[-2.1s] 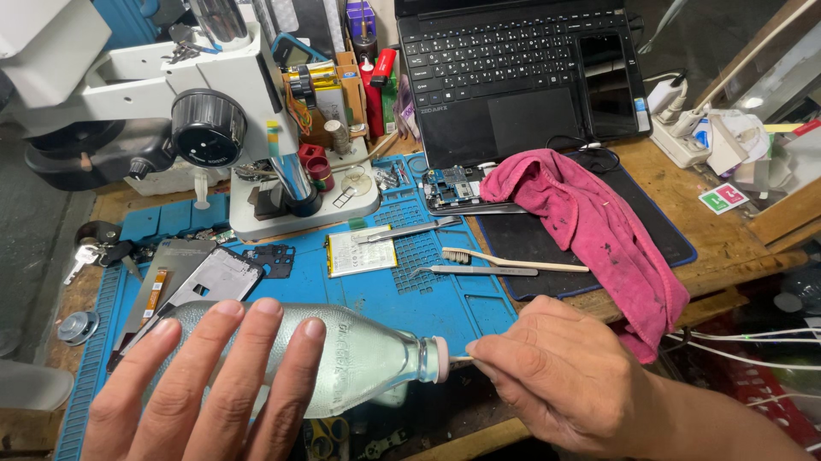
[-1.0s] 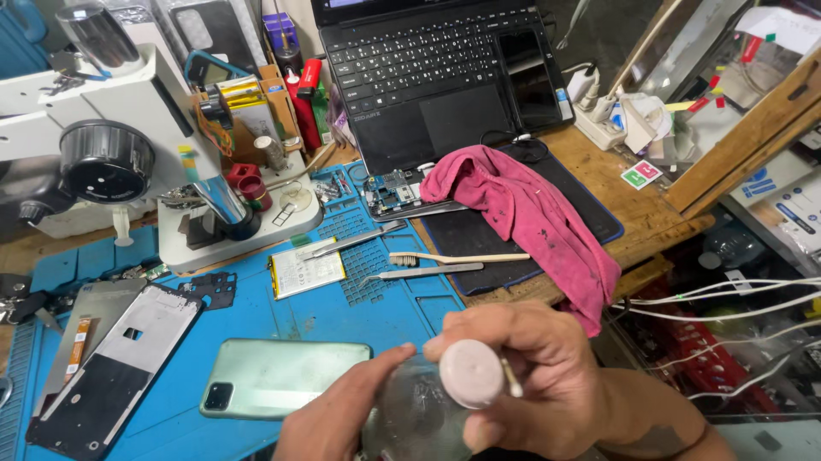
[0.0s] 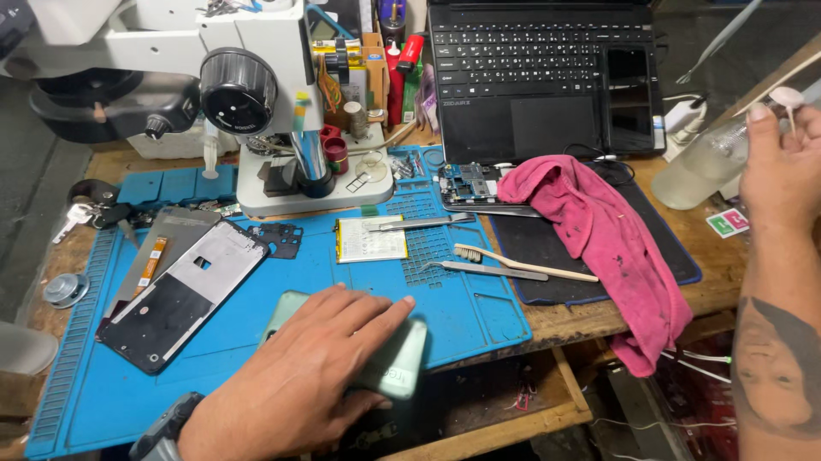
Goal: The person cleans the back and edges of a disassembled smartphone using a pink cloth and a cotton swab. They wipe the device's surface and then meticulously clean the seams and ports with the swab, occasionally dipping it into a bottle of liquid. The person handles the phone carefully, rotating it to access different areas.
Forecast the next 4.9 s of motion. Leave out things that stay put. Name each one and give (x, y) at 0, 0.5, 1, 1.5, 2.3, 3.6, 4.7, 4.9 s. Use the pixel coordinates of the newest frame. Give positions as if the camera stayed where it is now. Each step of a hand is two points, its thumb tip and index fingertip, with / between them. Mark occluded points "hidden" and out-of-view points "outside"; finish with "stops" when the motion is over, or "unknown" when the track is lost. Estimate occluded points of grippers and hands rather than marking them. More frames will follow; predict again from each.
clear bottle with pink cap: (713, 159) (696, 170) (623, 190) stops
cotton swab: (790, 118) (589, 179) (312, 263) (302, 283) (308, 296) (285, 288) (278, 278) (311, 288)
green phone back cover: (346, 343) (267, 306) (236, 318) (234, 327) (249, 332) (262, 352) (267, 351) (267, 345)
left hand: (374, 404)/(406, 298) (313, 361)/(202, 237) (286, 377)/(169, 273) (295, 382)/(176, 284) (307, 387)/(197, 292) (339, 373)/(209, 326) (339, 368)/(212, 310) (338, 374)/(225, 311)
right hand: (760, 119)/(776, 104) (693, 157)/(698, 143) (321, 273)/(318, 259) (310, 291)/(311, 275) (317, 302)/(324, 292) (322, 307)/(298, 287) (321, 296)/(292, 273) (353, 299)/(321, 281)

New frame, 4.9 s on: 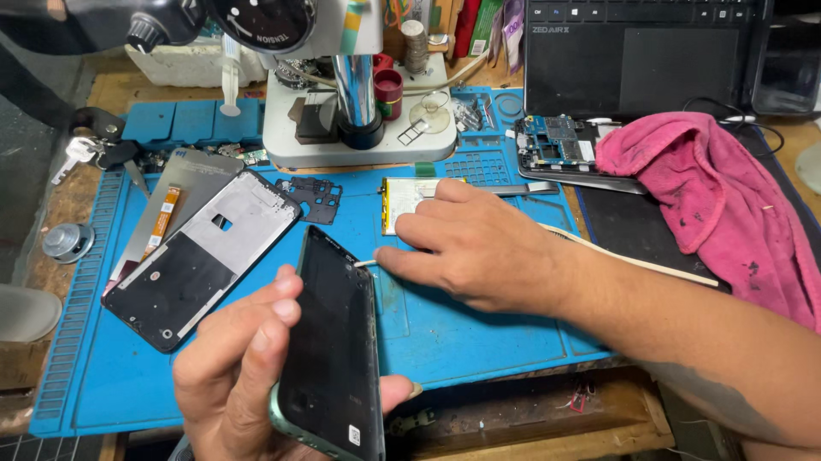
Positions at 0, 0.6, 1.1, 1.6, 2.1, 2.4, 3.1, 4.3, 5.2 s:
cotton swab: (371, 262) (364, 253) (373, 255) (377, 258) (377, 261) (377, 269) (376, 267) (374, 279) (374, 313)
green phone back cover: (330, 348) (341, 340) (335, 328) (346, 338) (367, 340) (354, 343) stops
left hand: (407, 379)/(281, 310) (405, 386)/(315, 317) (398, 377)/(287, 307) (397, 381)/(353, 365) (405, 398)/(371, 411) (392, 409)/(353, 425) (389, 402)/(353, 423) (387, 405)/(347, 424) (385, 409)/(348, 422)
right hand: (421, 281)/(384, 256) (416, 272)/(377, 246) (416, 262)/(381, 248) (411, 262)/(387, 247) (401, 270)/(386, 255) (398, 279)/(387, 266) (391, 284)/(389, 275) (395, 296)/(390, 282) (399, 324)/(393, 313)

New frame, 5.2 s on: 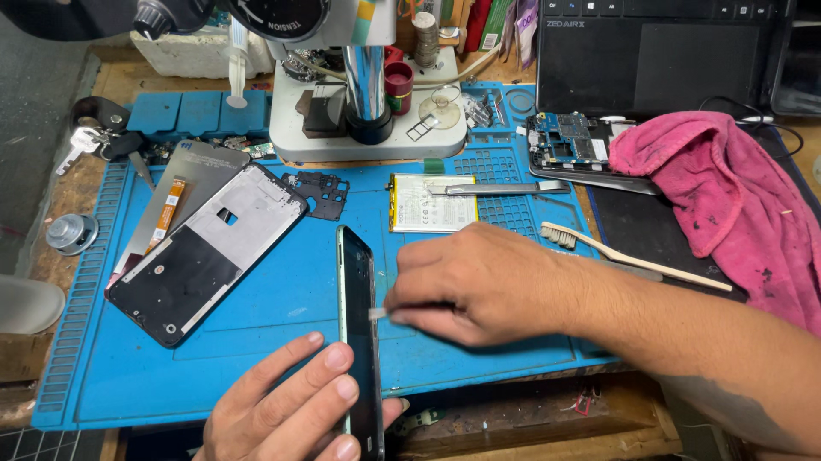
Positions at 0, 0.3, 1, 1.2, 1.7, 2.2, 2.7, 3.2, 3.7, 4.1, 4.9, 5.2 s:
cotton swab: (381, 312) (383, 338) (384, 338) (383, 325) (381, 349) (387, 370) (387, 395) (383, 380) (386, 363) (403, 418) (480, 164) (445, 179)
green phone back cover: (361, 343) (362, 344) (362, 346) (363, 343) (362, 347) (362, 343) (361, 341) (362, 340) (365, 343) (362, 344) (457, 222) (433, 249)
left hand: (390, 410)/(354, 423) (391, 410)/(356, 422) (389, 411)/(356, 423) (391, 415)/(358, 424) (408, 446)/(356, 424) (403, 431)/(347, 416) (404, 426)/(345, 415) (405, 424)/(351, 415) (407, 426)/(352, 416) (402, 419)/(342, 417) (472, 395)/(502, 355) (458, 328)/(380, 121)
right hand: (406, 324)/(400, 314) (410, 340)/(400, 329) (409, 346)/(402, 335) (413, 343)/(399, 331) (415, 363)/(403, 351) (419, 372)/(411, 363) (428, 397)/(420, 381) (428, 397)/(399, 371) (426, 375)/(397, 367) (431, 408)/(422, 400) (483, 236)/(414, 149) (451, 299)/(397, 154)

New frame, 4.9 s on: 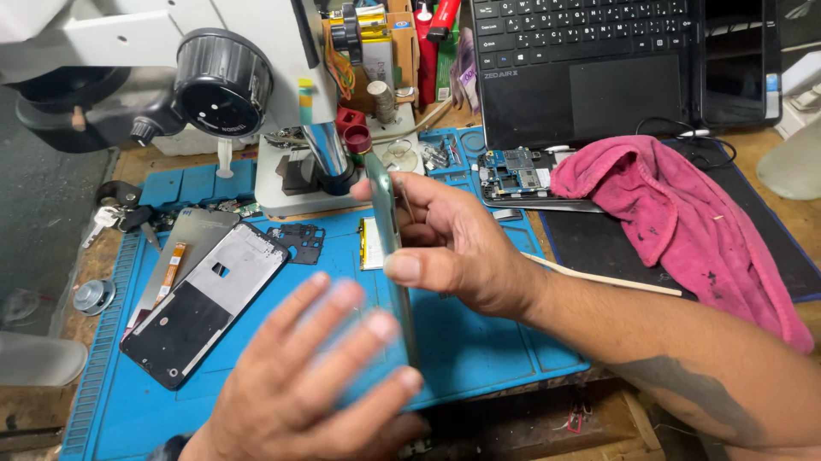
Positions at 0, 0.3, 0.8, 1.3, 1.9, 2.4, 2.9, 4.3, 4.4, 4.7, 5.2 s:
cotton swab: (405, 205) (375, 221) (355, 287) (340, 301) (341, 313) (342, 286) (332, 234) (327, 259) (328, 260) (324, 274) (334, 271)
green phone back cover: (391, 256) (366, 281) (291, 277) (289, 274) (288, 272) (292, 284) (306, 303) (298, 313) (301, 314) (287, 306) (286, 315)
left hand: (417, 408)/(411, 367) (393, 348)/(308, 184) (284, 280)/(246, 181) (282, 280)/(243, 183) (286, 282)/(244, 183) (294, 303)/(254, 183) (302, 327)/(283, 191) (290, 335)/(280, 196) (297, 341)/(282, 196) (277, 315)/(270, 196) (268, 322)/(283, 203)
right hand: (403, 267)/(357, 197) (378, 323)/(340, 203) (362, 294)/(368, 282) (353, 308)/(354, 295) (353, 322)/(361, 308) (360, 294)/(358, 278) (372, 264)/(344, 244) (366, 286)/(345, 262) (364, 288)/(341, 264) (363, 299)/(339, 281) (373, 273)/(353, 263)

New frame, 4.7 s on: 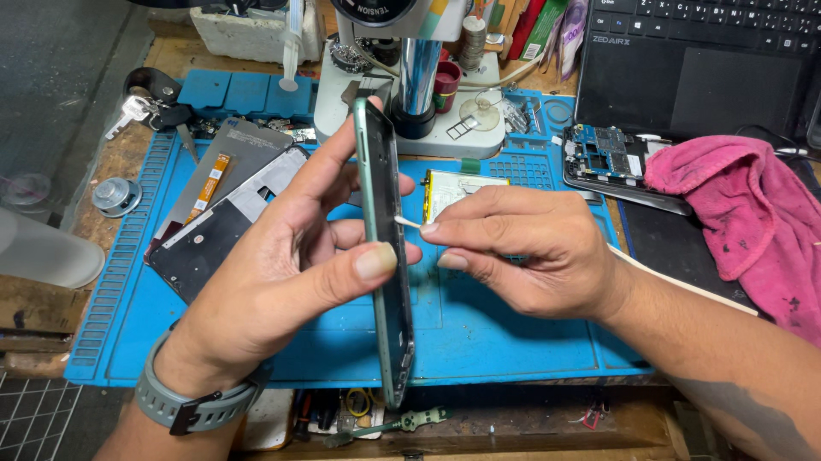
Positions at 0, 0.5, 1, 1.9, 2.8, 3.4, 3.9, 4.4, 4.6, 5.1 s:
cotton swab: (413, 224) (424, 222) (424, 214) (450, 176) (472, 166) (469, 170) (453, 179) (405, 248) (411, 246) (480, 156)
green phone back cover: (385, 251) (387, 262) (392, 277) (391, 282) (348, 267) (372, 286) (382, 286) (389, 281) (410, 260) (371, 186)
left hand: (391, 259)/(374, 118) (386, 265)/(389, 130) (395, 287)/(396, 135) (389, 280)/(409, 157) (310, 205)/(413, 223) (334, 219)/(431, 234) (340, 217)/(441, 241) (358, 218)/(439, 254) (365, 220)/(434, 206) (417, 304)/(267, 82)
right hand: (450, 260)/(433, 235) (467, 233)/(448, 217) (474, 215)/(456, 202) (486, 179)/(471, 169) (494, 178)/(505, 159) (497, 191)/(510, 166) (470, 193)/(482, 166) (437, 268)/(434, 237) (443, 273)/(435, 248) (498, 173)/(494, 162)

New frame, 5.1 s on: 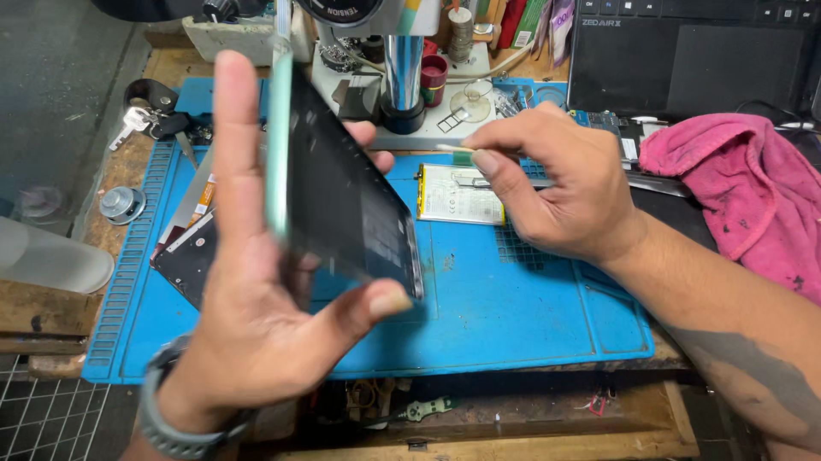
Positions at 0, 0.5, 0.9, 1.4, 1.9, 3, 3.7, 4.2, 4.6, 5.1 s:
cotton swab: (459, 150) (407, 226) (406, 230) (413, 256) (401, 273) (403, 268) (401, 290) (395, 287) (393, 267) (394, 285)
green phone back cover: (340, 186) (344, 265) (340, 245) (347, 252) (349, 262) (355, 260) (363, 348) (360, 353) (363, 352) (366, 347)
left hand: (390, 299)/(234, 89) (389, 322)/(313, 166) (388, 332)/(286, 144) (386, 346)/(308, 174) (388, 351)/(329, 193) (388, 354)/(327, 202) (422, 423)/(370, 363) (414, 430)/(369, 368) (411, 424)/(363, 360) (411, 414)/(372, 357)
right hand: (478, 166)/(473, 155) (418, 237)/(421, 223) (417, 235)/(427, 225) (426, 266)/(436, 249) (413, 277)/(426, 264) (416, 277)/(436, 268) (412, 288)/(423, 277) (412, 292)/(424, 281) (412, 282)/(421, 271) (415, 291)/(427, 278)

